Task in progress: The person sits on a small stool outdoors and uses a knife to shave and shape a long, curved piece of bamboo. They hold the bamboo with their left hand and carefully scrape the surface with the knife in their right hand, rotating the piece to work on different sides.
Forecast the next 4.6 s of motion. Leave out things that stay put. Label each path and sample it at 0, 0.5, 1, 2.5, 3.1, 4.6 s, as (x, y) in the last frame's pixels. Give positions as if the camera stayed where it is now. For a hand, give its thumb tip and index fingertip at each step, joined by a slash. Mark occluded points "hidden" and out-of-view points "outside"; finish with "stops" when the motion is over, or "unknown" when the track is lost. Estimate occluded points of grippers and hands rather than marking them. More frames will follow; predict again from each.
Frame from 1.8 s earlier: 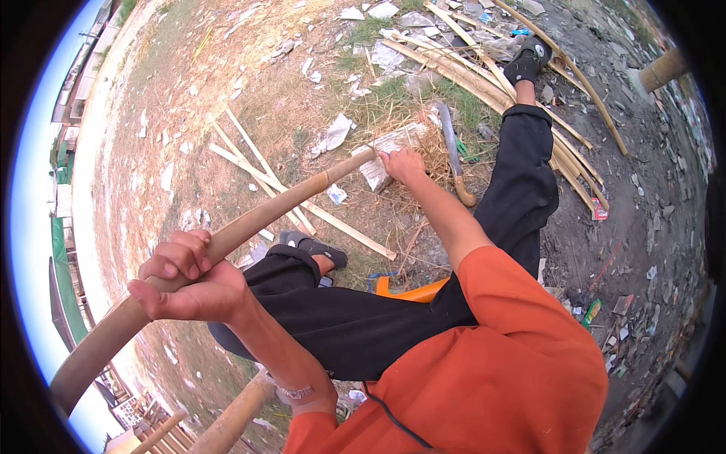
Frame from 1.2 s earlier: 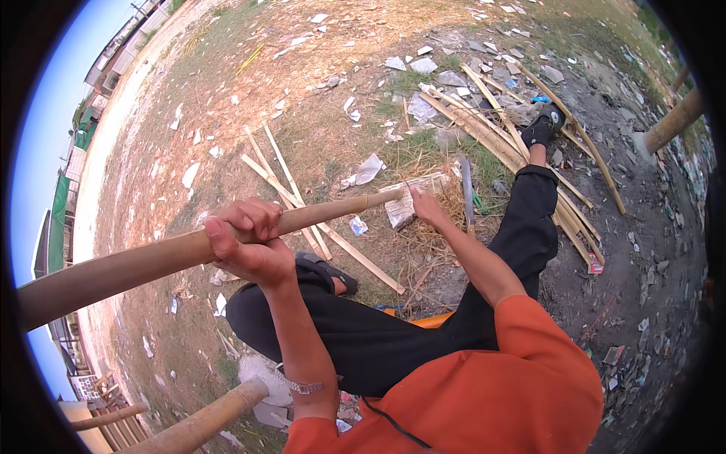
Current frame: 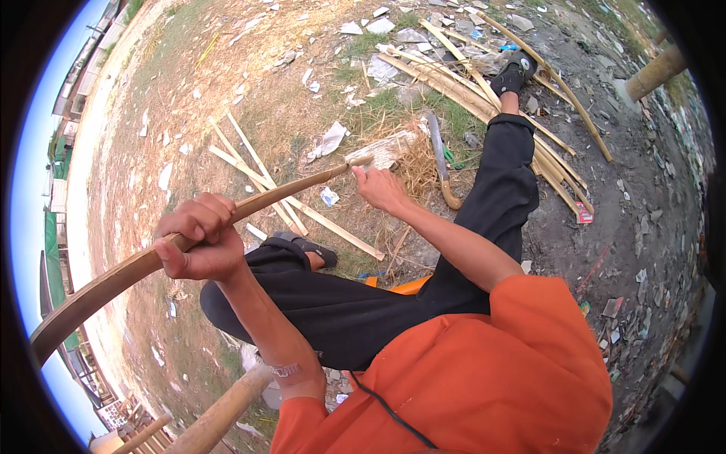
long split bamboo strip: (238, 211) (237, 209) (230, 202) (213, 207) (228, 204) (237, 207)
blue utility knife: (353, 169) (358, 160) (370, 160) (368, 163) (361, 172) (353, 173)
left hand: (151, 246)/(196, 233) (150, 225)/(189, 222) (134, 233)/(178, 226) (130, 226)/(167, 226) (138, 236)/(183, 232) (148, 249)/(191, 239)
right hand: (356, 170)/(371, 189) (358, 160)/(371, 170) (372, 160)/(384, 169) (370, 160)/(381, 181) (358, 170)/(371, 193) (354, 170)/(368, 192)

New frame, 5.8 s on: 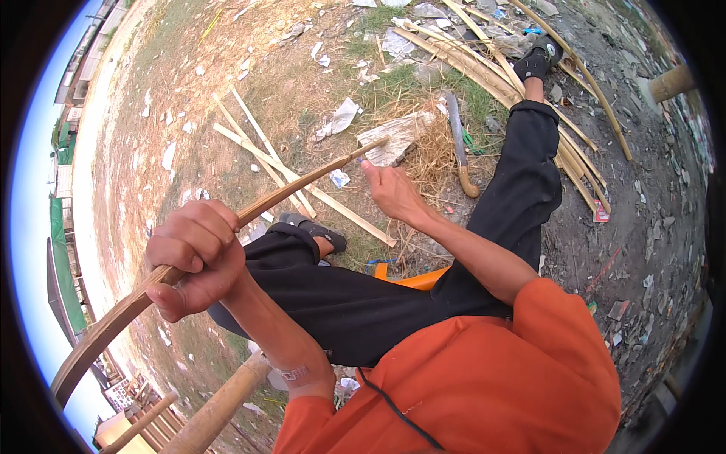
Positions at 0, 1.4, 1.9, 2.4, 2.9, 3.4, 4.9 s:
long split bamboo strip: (244, 216) (225, 204) (234, 204) (230, 170) (249, 171) (227, 191) (233, 217)
blue utility knife: (360, 162) (376, 154) (355, 149) (361, 151) (374, 157) (365, 160) (385, 156)
left hand: (146, 304)/(191, 265) (115, 249)/(162, 237) (111, 246)/(162, 236) (97, 176)/(146, 185) (93, 197)/(158, 199) (93, 221)/(147, 216) (104, 279)/(163, 263)
right hand: (368, 163)/(379, 190) (382, 160)/(389, 184) (366, 155)/(383, 184) (372, 154)/(385, 181) (384, 160)/(398, 190) (377, 163)/(394, 192) (386, 160)/(397, 182)

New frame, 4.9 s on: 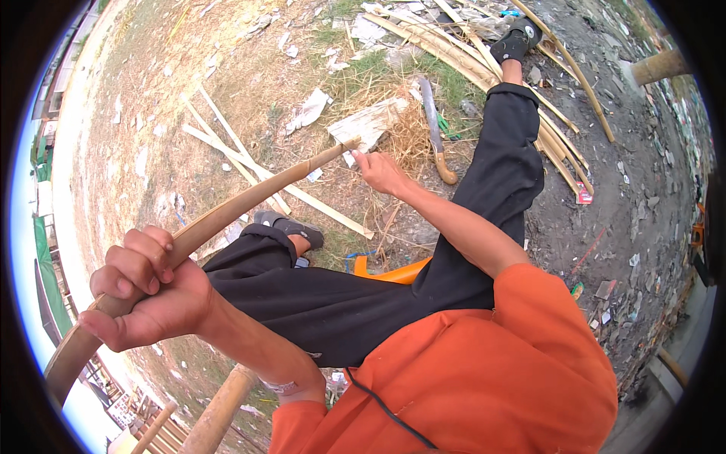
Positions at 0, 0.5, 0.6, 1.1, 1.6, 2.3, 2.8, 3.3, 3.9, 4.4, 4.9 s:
long split bamboo strip: (193, 236) (201, 228) (197, 231) (181, 238) (184, 247) (176, 214) (204, 171) (200, 160) (196, 175) (194, 160) (179, 167)
blue utility knife: (352, 152) (375, 148) (374, 149) (386, 173) (418, 214) stops
machete with wooden handle: (434, 131) (434, 131) (434, 131) (434, 131) (433, 119) (379, 140) (372, 133) (376, 109) (374, 142) (376, 140) (382, 144)
left hand: (78, 319)/(130, 293) (77, 303)/(131, 271) (78, 302)/(131, 267) (79, 295)/(120, 269) (98, 313)/(137, 286) (92, 194)/(82, 219) (124, 136)/(110, 177) (115, 124)/(109, 175) (109, 133)/(107, 176) (114, 131)/(108, 157) (102, 133)/(108, 154)
right hand: (358, 152)/(371, 173) (363, 142)/(375, 155) (364, 143)/(378, 153) (393, 152)/(404, 153) (427, 149)/(434, 151) (405, 166)/(419, 177) (401, 152)/(418, 166) (403, 140)/(408, 165) (397, 157)/(409, 186) (398, 158)/(411, 176) (404, 157)/(419, 176)

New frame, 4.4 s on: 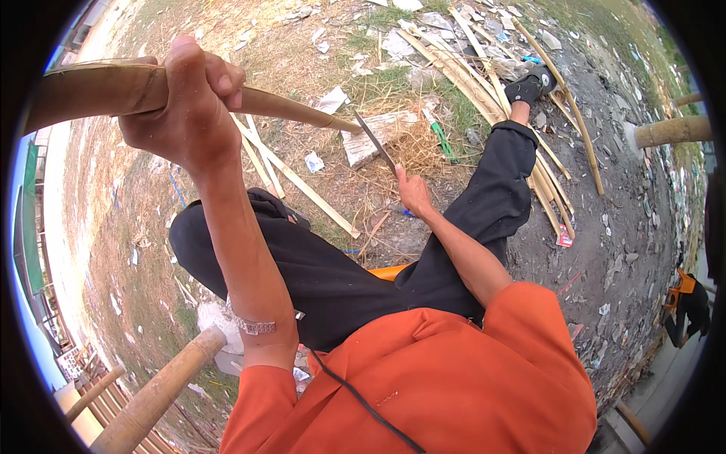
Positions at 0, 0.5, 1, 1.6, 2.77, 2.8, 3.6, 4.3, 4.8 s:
long split bamboo strip: (250, 100) (228, 105) (224, 104) (218, 113) (232, 103) (230, 101) (213, 120) (214, 133) (223, 154)
blue utility knife: (408, 213) (408, 213) (408, 213) (408, 213) (408, 213) (408, 213) (408, 213) (409, 216) (365, 139)
machete with wooden handle: (379, 148) (383, 153) (378, 151) (378, 116) (389, 152) (390, 150) (398, 152) (428, 143) (428, 143)
left hand: (191, 48)/(172, 69) (172, 48)/(169, 69) (168, 51)/(164, 72) (159, 60)/(155, 78) (171, 45)/(162, 65) (172, 46)/(163, 65) (151, 71)/(138, 86) (140, 96)/(139, 122) (146, 131)/(150, 171)
right hand: (397, 167)/(405, 188) (403, 168)/(412, 189) (396, 169)/(404, 190) (394, 151)/(389, 176) (404, 168)/(411, 189) (407, 166)/(413, 188) (411, 167)/(418, 184) (413, 209)/(414, 204) (365, 155)/(373, 154)

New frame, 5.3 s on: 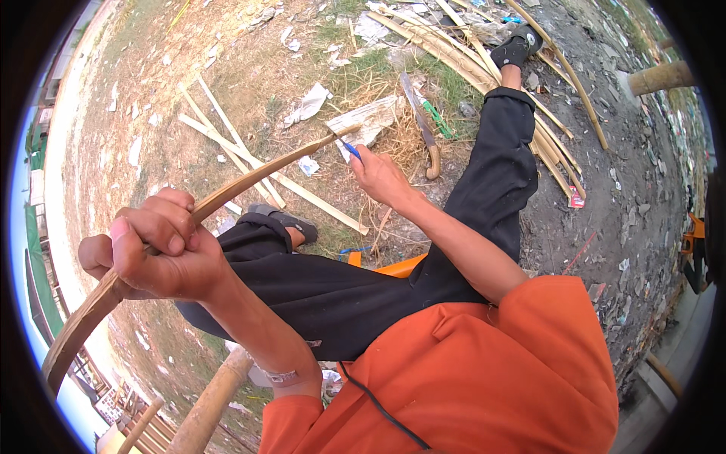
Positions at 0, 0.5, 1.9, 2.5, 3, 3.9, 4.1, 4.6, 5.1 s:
long split bamboo strip: (209, 205) (199, 203) (217, 203) (204, 201) (215, 199) (185, 199) (187, 195) (182, 203) (207, 191)
blue utility knife: (351, 150) (343, 144) (343, 153) (352, 134) (372, 184) (341, 134) (342, 130) (378, 152) (358, 138)
left hand: (120, 214)/(132, 257) (116, 214)/(119, 249) (132, 228)/(126, 249) (119, 208)/(119, 242) (126, 210)/(131, 251) (107, 187)/(111, 226) (112, 177)/(114, 217) (107, 198)/(121, 236) (113, 200)/(122, 232)
right hand: (351, 159)/(358, 160) (343, 156)/(353, 160) (347, 156)/(354, 176) (359, 133)/(365, 164) (372, 175)/(384, 198) (345, 129)/(356, 146) (345, 131)/(355, 145) (381, 153)/(383, 165) (359, 139)/(368, 158)

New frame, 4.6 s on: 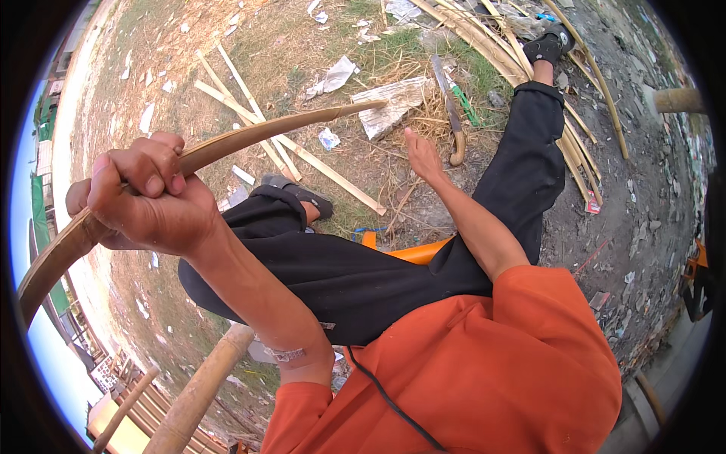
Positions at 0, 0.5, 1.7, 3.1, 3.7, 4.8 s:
long split bamboo strip: (198, 157) (232, 143) (238, 143) (283, 163) (232, 156) (275, 31)
blue utility knife: (407, 129) (386, 112) (396, 113) (397, 137) (382, 113) (396, 112)
left hand: (109, 147)/(121, 193) (115, 146)/(122, 188) (133, 197)/(124, 213) (215, 291)/(177, 281) (117, 172)/(125, 219) unknown
right hand: (408, 131)/(408, 143) (387, 113)/(394, 135) (399, 111)/(401, 133) (399, 136)/(404, 153) (387, 112)/(387, 137) (398, 114)/(404, 121)

